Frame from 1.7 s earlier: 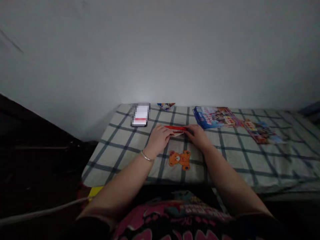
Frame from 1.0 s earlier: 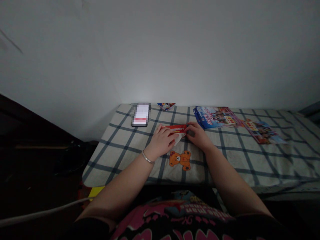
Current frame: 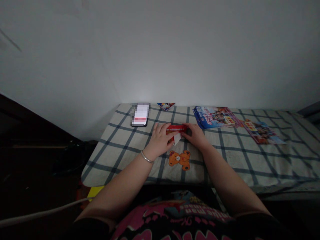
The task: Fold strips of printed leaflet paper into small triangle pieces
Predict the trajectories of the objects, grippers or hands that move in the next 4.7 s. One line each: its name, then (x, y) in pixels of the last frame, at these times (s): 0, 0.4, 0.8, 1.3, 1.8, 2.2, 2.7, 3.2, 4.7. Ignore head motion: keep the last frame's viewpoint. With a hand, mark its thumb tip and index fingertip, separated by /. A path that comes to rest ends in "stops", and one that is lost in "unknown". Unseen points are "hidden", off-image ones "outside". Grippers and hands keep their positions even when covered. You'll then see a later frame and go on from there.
left hand: (173, 141)/(177, 133) (176, 144)/(178, 137) (175, 143)/(178, 137) (176, 142)/(183, 137) (177, 142)/(181, 139) (177, 146)/(179, 140) (173, 146)/(173, 133) (173, 141)/(175, 134) (169, 136)/(171, 130)
right hand: (183, 134)/(182, 125) (183, 135)/(184, 123) (182, 134)/(185, 124) (184, 132)/(185, 124) (188, 130)/(185, 123) (182, 135)/(178, 129) (180, 139)/(178, 135) (179, 140)/(175, 137) (183, 132)/(179, 128)

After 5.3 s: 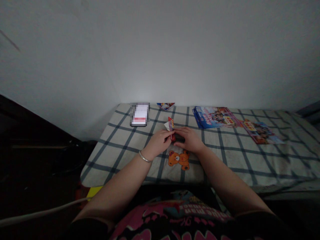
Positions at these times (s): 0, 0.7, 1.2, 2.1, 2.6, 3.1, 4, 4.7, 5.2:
folded red and blue leaflet paper: (171, 129) (171, 132) (175, 136) (176, 133) stops
left hand: (170, 137)/(176, 133) (168, 134)/(171, 131) (172, 140)/(174, 139) (171, 140)/(175, 134) stops
right hand: (173, 145)/(172, 132) (177, 136)/(174, 133) (178, 137)/(174, 135) (182, 133)/(182, 133) (180, 132)/(178, 133) (178, 133)/(176, 134) (179, 136)/(176, 136) stops

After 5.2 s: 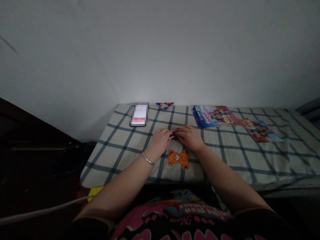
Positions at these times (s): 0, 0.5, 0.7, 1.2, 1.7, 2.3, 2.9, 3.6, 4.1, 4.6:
left hand: (169, 139)/(173, 135) (169, 138)/(173, 133) (169, 139)/(173, 133) (169, 139)/(173, 133) (170, 137)/(171, 136) (171, 136)/(172, 133) (168, 134)/(166, 132) (163, 130)/(164, 127) (171, 138)/(175, 135) (173, 141)/(177, 136)
right hand: (177, 136)/(174, 135) (177, 136)/(172, 135) (178, 136)/(173, 134) (180, 135)/(179, 133) (181, 135)/(180, 134) (177, 135)/(174, 134) (180, 133)/(179, 135) (182, 131)/(181, 131) stops

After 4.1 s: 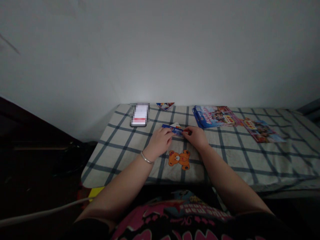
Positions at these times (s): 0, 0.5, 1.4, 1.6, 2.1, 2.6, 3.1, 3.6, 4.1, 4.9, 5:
folded red and blue leaflet paper: (174, 129) (175, 128) (177, 130) (176, 130) (177, 128) (178, 128) (177, 129) (178, 128) (180, 128) stops
left hand: (171, 138)/(175, 135) (174, 142)/(178, 136) (176, 144)/(180, 142) (177, 146)/(182, 143) (174, 141)/(175, 138) (169, 137)/(173, 132) (169, 138)/(172, 135) (170, 136)/(173, 132) (170, 139)/(172, 139) (171, 143)/(174, 140) (171, 144)/(176, 139)
right hand: (182, 133)/(183, 132) (182, 134)/(182, 133) (186, 137)/(181, 136) (186, 137)/(181, 136) (181, 137)/(177, 134) (177, 139)/(175, 135) (178, 138)/(176, 134) (175, 140)/(174, 135) (178, 138)/(177, 138) stops

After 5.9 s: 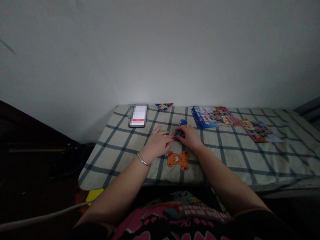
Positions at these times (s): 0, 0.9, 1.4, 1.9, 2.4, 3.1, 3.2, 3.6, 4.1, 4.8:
folded red and blue leaflet paper: (179, 130) (178, 131) (179, 131) (178, 131) (174, 133) (174, 131) (175, 130) (177, 130) (176, 129) (173, 131)
left hand: (170, 142)/(175, 140) (171, 143)/(176, 140) (171, 144)/(176, 140) (168, 141)/(171, 141) (171, 141)/(171, 133) (170, 140)/(171, 133) (169, 139)/(171, 132) (168, 136)/(172, 131) (165, 131)/(167, 131) (167, 139)/(173, 135)
right hand: (176, 136)/(176, 130) (180, 135)/(177, 126) (181, 136)/(178, 127) (183, 136)/(178, 128) (178, 139)/(175, 127) (177, 138)/(178, 120) (176, 138)/(181, 118) (182, 130)/(186, 117) (187, 127)/(187, 126) (181, 136)/(180, 136)

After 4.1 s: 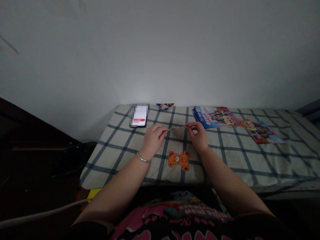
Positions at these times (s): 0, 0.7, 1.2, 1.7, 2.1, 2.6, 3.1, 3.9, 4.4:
folded red and blue leaflet paper: (177, 129) (174, 131) (174, 132) (170, 131) (172, 130) (176, 130) (178, 131) stops
left hand: (166, 131)/(168, 131) (168, 139)/(173, 135) (169, 139)/(173, 135) (171, 140)/(171, 132) (172, 140)/(173, 134) (173, 141)/(173, 141) (174, 145)/(177, 143) stops
right hand: (188, 127)/(188, 126) (182, 136)/(181, 136) (185, 132)/(180, 131) (180, 139)/(175, 137) (179, 139)/(175, 137) (180, 140)/(177, 140) (183, 140)/(181, 139) (181, 138)/(181, 138) (180, 137)/(180, 138)

